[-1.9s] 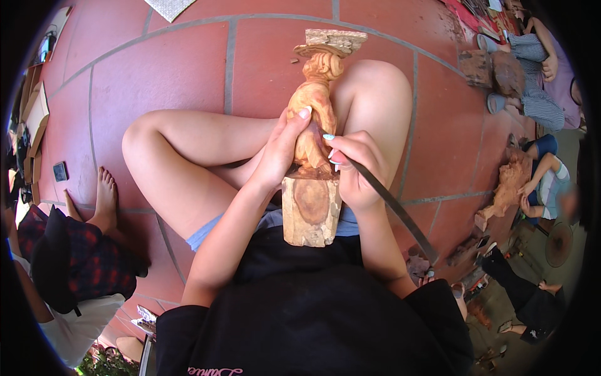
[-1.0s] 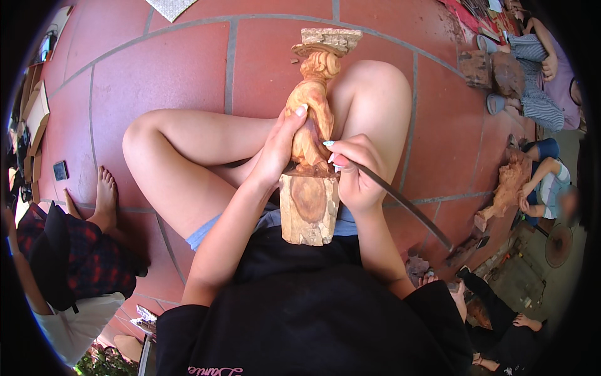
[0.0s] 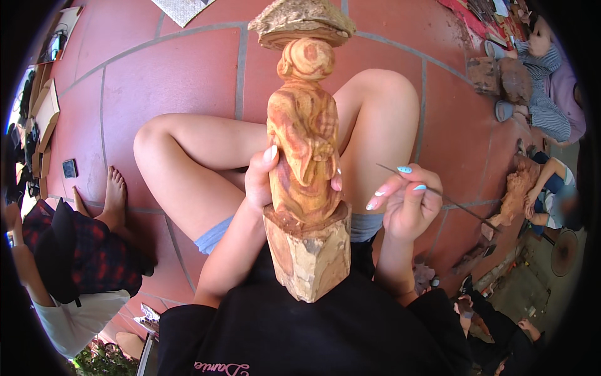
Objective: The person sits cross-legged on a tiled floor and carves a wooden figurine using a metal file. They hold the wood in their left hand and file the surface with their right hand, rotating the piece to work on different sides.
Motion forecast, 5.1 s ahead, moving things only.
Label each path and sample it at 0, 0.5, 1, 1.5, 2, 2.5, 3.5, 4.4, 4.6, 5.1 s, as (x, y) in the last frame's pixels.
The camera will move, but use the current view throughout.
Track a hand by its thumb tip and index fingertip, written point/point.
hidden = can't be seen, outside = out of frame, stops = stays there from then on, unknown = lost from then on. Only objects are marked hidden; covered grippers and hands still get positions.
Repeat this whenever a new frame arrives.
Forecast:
carved wooden figurine: (304, 155) (299, 159) (265, 126) (253, 124) (241, 129) (272, 147) (280, 151) (239, 176) (239, 187) (236, 181)
long flat metal file: (439, 195) (411, 188) (407, 102) (412, 86) (426, 123) (417, 104) (412, 136) (352, 124) (356, 149) (332, 129)
left hand: (262, 150)/(324, 130) (256, 135)/(313, 124) (230, 112)/(260, 101) (256, 127)/(244, 100) (262, 126)/(232, 104) (287, 137)/(280, 118) (266, 120)/(274, 119) (170, 182)/(201, 134) (177, 203)/(216, 155) (166, 232)/(232, 155)
right hand: (420, 187)/(402, 170) (380, 181)/(363, 164) (385, 106)/(359, 96) (442, 148)/(417, 86) (445, 131)/(425, 114) (428, 98)/(411, 69) (407, 122)/(407, 122) (298, 118)/(284, 115) (297, 137)/(272, 128) (242, 173)/(239, 177)

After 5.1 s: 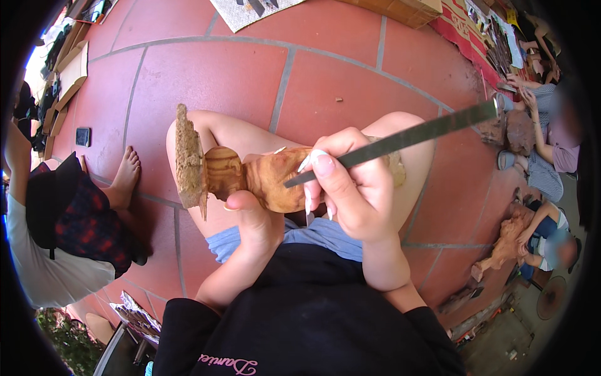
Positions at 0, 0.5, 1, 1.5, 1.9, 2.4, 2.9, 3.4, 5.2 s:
long flat metal file: (393, 143) (410, 159) (405, 153) (409, 132) (399, 127) (404, 108) (381, 99) (393, 105) (389, 95)
left hand: (218, 207)/(283, 157) (232, 204)/(288, 158) (231, 197)/(278, 155) (231, 190)/(275, 152) (230, 186)/(273, 149) (221, 179)/(266, 140) (219, 175)/(248, 134) (220, 177)/(246, 136) (239, 195)/(262, 140)
right hand: (323, 162)/(314, 167) (309, 172)/(306, 175) (319, 169)/(315, 174) (316, 158)/(315, 162) (308, 165)/(307, 169) (313, 154)/(313, 157) (302, 159)/(307, 163) (307, 156)/(310, 160) (330, 137)/(321, 143)

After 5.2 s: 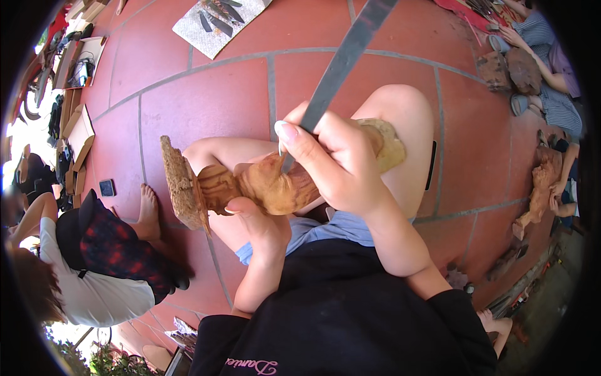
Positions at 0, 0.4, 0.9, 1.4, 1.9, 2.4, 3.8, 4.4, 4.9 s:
carved wooden figurine: (285, 179) (277, 176) (275, 173) (280, 175) (280, 176) (271, 164) (284, 157) (337, 164) (329, 167)
long flat metal file: (334, 77) (371, 88) (371, 91) (375, 88) (365, 88) (347, 83) (359, 92) (406, 125) (398, 125)
left hand: (226, 210)/(246, 155) (223, 214)/(257, 156) (231, 207)/(260, 149) (229, 207)/(256, 150) (224, 200)/(245, 148) (204, 173)/(243, 132) (300, 164)/(287, 133) (354, 175)/(345, 146) (346, 179)/(336, 150)
right hand: (286, 138)/(284, 146) (285, 157)/(282, 159) (282, 145)/(279, 147) (294, 135)/(289, 139) (300, 130)/(293, 133) (264, 146)/(259, 146) (315, 119)/(303, 119) (363, 139)/(356, 136) (352, 141)/(345, 140)

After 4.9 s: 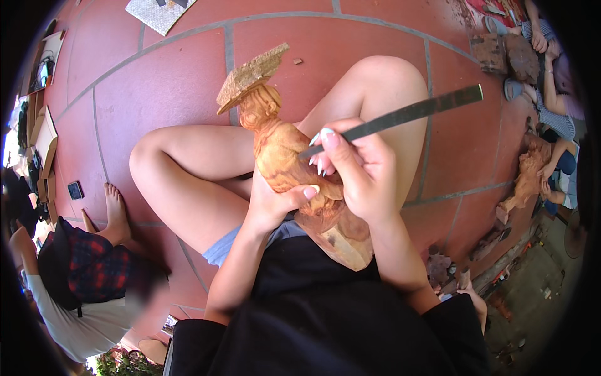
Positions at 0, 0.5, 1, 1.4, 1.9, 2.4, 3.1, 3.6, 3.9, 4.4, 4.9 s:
long flat metal file: (393, 118) (381, 113) (391, 106) (377, 93) (377, 97) (381, 93) (372, 85) (375, 85) (375, 86) (365, 85) (377, 87)
left hand: (319, 187)/(305, 145) (313, 184)/(304, 142) (315, 169)/(312, 133) (306, 150)/(310, 128) (301, 151)/(311, 131) (292, 150)/(310, 127) (286, 145)/(311, 129) (287, 148)/(310, 130) (286, 148)/(311, 131) (285, 151)/(313, 136) (293, 152)/(314, 136)
right hand: (327, 140)/(317, 137) (319, 141)/(310, 137) (330, 124)/(320, 122) (316, 116)/(307, 117) (318, 119)/(310, 120) (319, 115)/(310, 117) (313, 113)/(308, 111) (315, 113)/(310, 111) (315, 113)/(310, 111) (311, 115)/(307, 112) (321, 112)/(315, 110)

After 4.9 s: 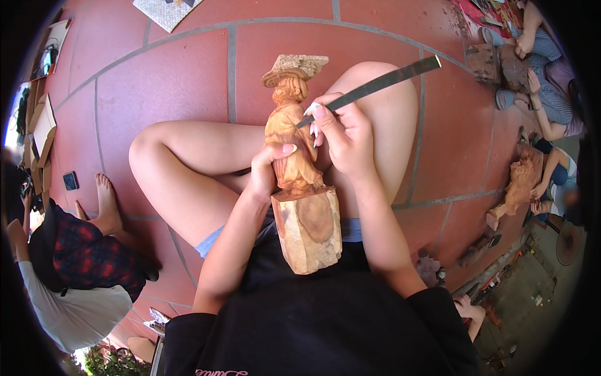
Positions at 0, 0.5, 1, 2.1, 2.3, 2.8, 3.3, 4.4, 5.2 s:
carved wooden figurine: (297, 165) (302, 163) (302, 164) (301, 164) (301, 166) (301, 166) (300, 165) (306, 162) (309, 154)
long flat metal file: (368, 88) (377, 94) (383, 95) (377, 99) (385, 99) (377, 99) (374, 92) (378, 94) (335, 60)
left hand: (288, 147)/(308, 134) (303, 148)/(310, 128) (303, 150)/(309, 130) (304, 150)/(310, 131) (304, 150)/(312, 132) (301, 151)/(309, 132) (301, 151)/(311, 132) (314, 152)/(310, 123) (324, 156)/(313, 124)
right hand: (315, 110)/(310, 108) (315, 112)/(310, 110) (321, 111)/(314, 111) (320, 115)/(313, 116) (321, 113)/(315, 114) (318, 115)/(313, 114) (319, 112)/(313, 112) (326, 106)/(318, 110) (315, 88)/(308, 94)

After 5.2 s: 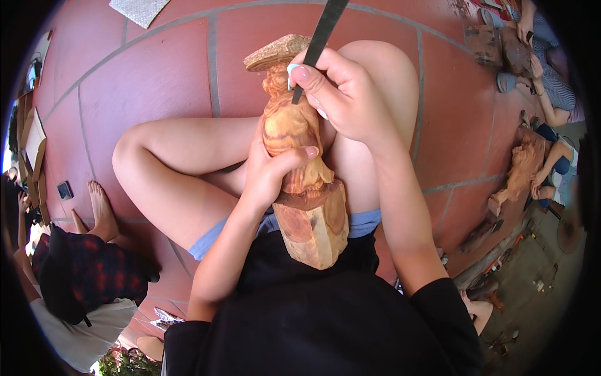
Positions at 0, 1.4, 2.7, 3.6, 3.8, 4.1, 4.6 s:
carved wooden figurine: (296, 150) (295, 153) (293, 155) (295, 155) (294, 155) (293, 158) (287, 160)
long flat metal file: (318, 42) (325, 59) (303, 59) (312, 51) (302, 54) (297, 33) (395, 14)
left hand: (312, 153)/(299, 115) (303, 154)/(302, 122) (298, 159)/(300, 128) (303, 158)/(302, 122) (302, 157)/(300, 122) (294, 156)/(297, 135) (282, 157)/(285, 130)
right hand: (295, 77)/(288, 85) (301, 98)/(298, 99) (287, 101)/(282, 102) (289, 87)/(286, 88) (288, 88)/(284, 91) (287, 88)/(288, 91) (343, 62)/(342, 47)

